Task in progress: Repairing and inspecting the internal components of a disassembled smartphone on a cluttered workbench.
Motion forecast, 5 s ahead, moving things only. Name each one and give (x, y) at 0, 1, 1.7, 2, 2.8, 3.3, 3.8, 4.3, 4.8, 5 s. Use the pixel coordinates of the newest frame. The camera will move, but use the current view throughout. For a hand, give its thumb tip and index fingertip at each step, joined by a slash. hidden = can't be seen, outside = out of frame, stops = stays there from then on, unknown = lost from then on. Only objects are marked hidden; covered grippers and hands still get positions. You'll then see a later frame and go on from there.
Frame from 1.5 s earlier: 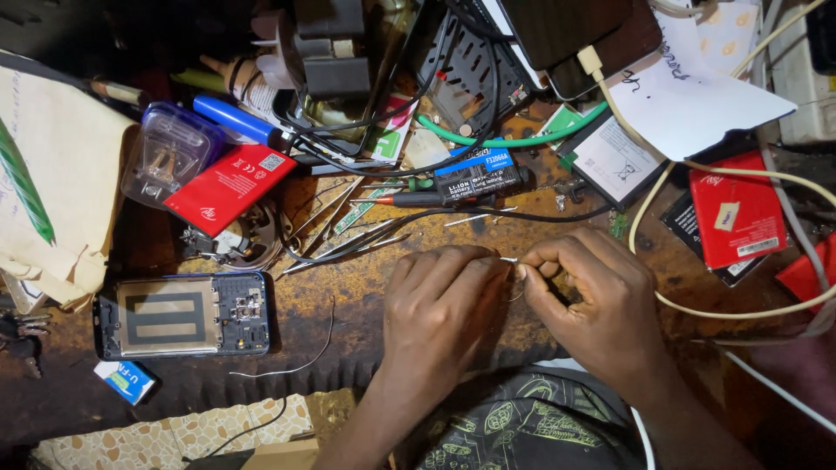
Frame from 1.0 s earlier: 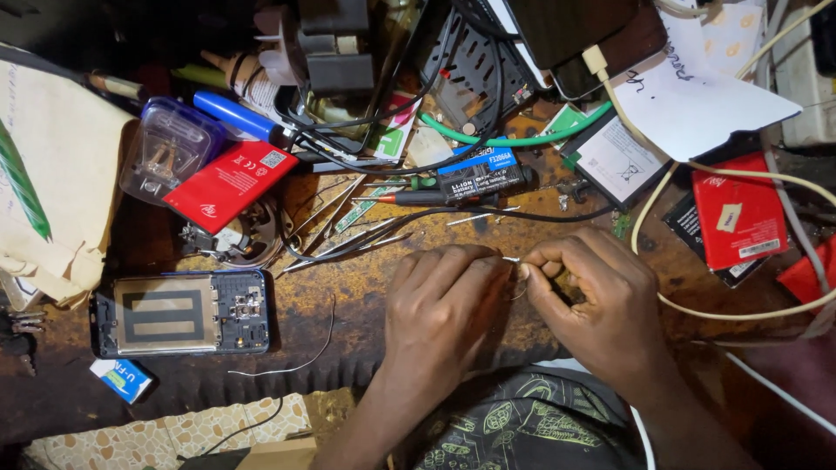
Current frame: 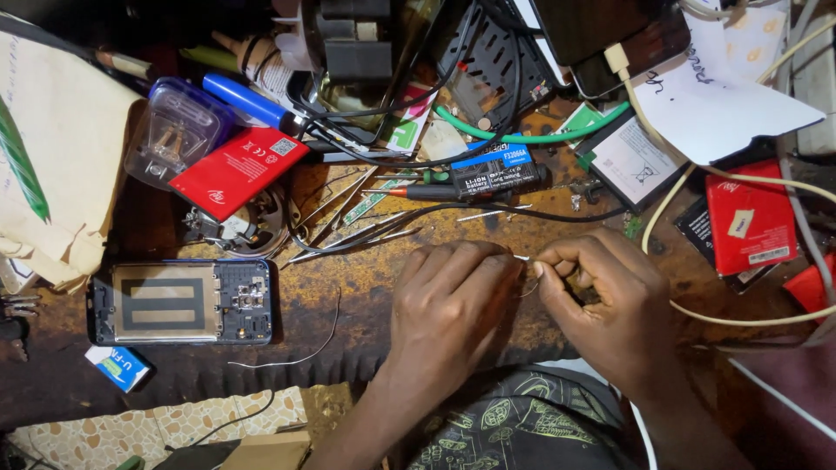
left hand: (516, 276)/(514, 263) (509, 273)/(506, 271) (500, 276)/(497, 274) (499, 275)/(499, 275) (508, 277)/(505, 271) (514, 279)/(513, 269) (511, 284)/(514, 272) (512, 279)/(512, 270) stops
right hand: (548, 262)/(544, 264) (548, 263)/(543, 269) (543, 274)/(541, 283) (544, 274)/(546, 282) (536, 270)/(537, 281) stops

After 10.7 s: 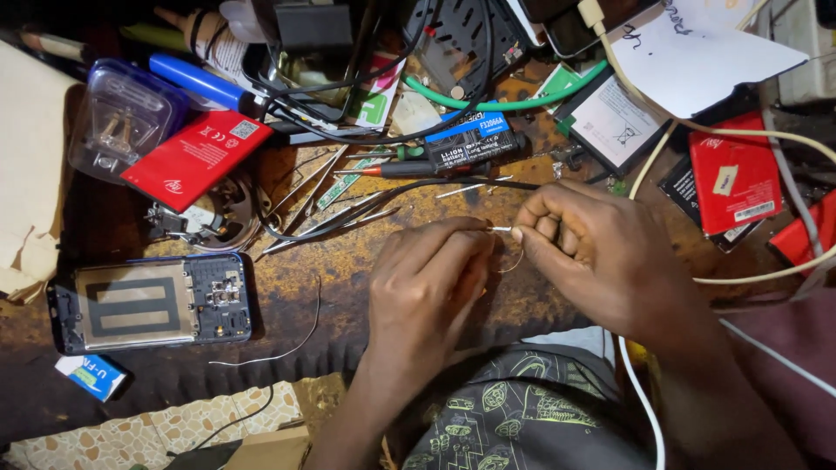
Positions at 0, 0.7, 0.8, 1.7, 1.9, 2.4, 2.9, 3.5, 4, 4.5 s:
smartphone with exposed battery and circuit board: (596, 16) (596, 16) (596, 16) (596, 16) (596, 16) (596, 16) outside outside (369, 192) (406, 303)
cream charging cable: (726, 281) (726, 281) (726, 281) (726, 281) (726, 281) (726, 281) (726, 281) (787, 305) (736, 375) (654, 351)
orange-red battery with yellow edge: hidden (436, 275) (429, 281) (342, 310) stops
thin looped wire: (517, 262) (501, 276) (485, 277) hidden hidden hidden hidden hidden hidden hidden
left hand: (487, 249)/(489, 245) (470, 262)/(458, 246) (449, 269)/(438, 250) (548, 397)/(532, 344) outside/(661, 368) (429, 368)/(434, 345) (487, 428)/(493, 404) (483, 250)/(460, 138) (330, 254)/(441, 105) (316, 355)/(544, 335)
right hand: (524, 240)/(530, 246) (563, 254)/(572, 248) (571, 257)/(602, 264) (632, 423)/(632, 404) outside/(610, 441) (616, 307)/(610, 265) outside (511, 39)/outside (500, 388)/(500, 332) outside

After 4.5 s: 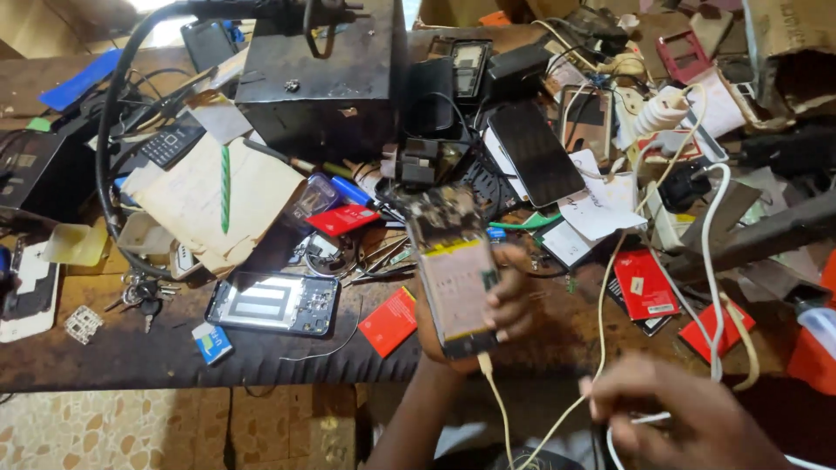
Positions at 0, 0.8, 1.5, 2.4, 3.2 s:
smartphone with exposed battery and circuit board: (453, 272) (509, 315) (509, 299) (520, 322) (533, 329)
cream charging cable: (601, 359) (597, 373) (606, 345) (622, 274) (626, 274)
left hand: (416, 265)/(516, 262) (453, 297)/(565, 302) (455, 283)/(570, 282) (459, 318)/(552, 308) (481, 327)/(567, 350)
right hand: (617, 425)/(585, 393) (573, 310)/(538, 284) (516, 372)/(523, 306) (553, 319)/(540, 295) (552, 313)/(552, 303)

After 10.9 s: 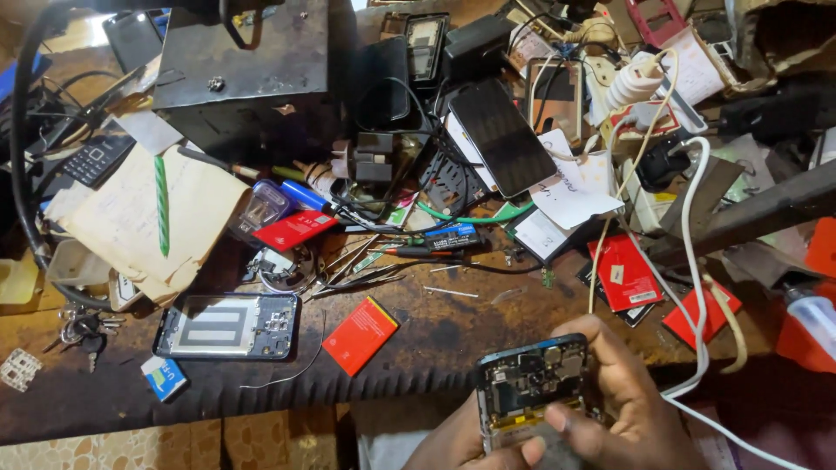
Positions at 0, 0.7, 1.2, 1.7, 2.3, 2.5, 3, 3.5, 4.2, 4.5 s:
smartphone with exposed battery and circuit board: (538, 418) (564, 429) (555, 428) (544, 428) (511, 401) (505, 400) (477, 397) (428, 405) (438, 390) (417, 401)
cream charging cable: (592, 294) (581, 328) (579, 329) (576, 330) (586, 330) (581, 328) (568, 303) (544, 299) (567, 365) (562, 383)
right hand: (556, 405)/(549, 357) (588, 423)/(582, 439) unknown

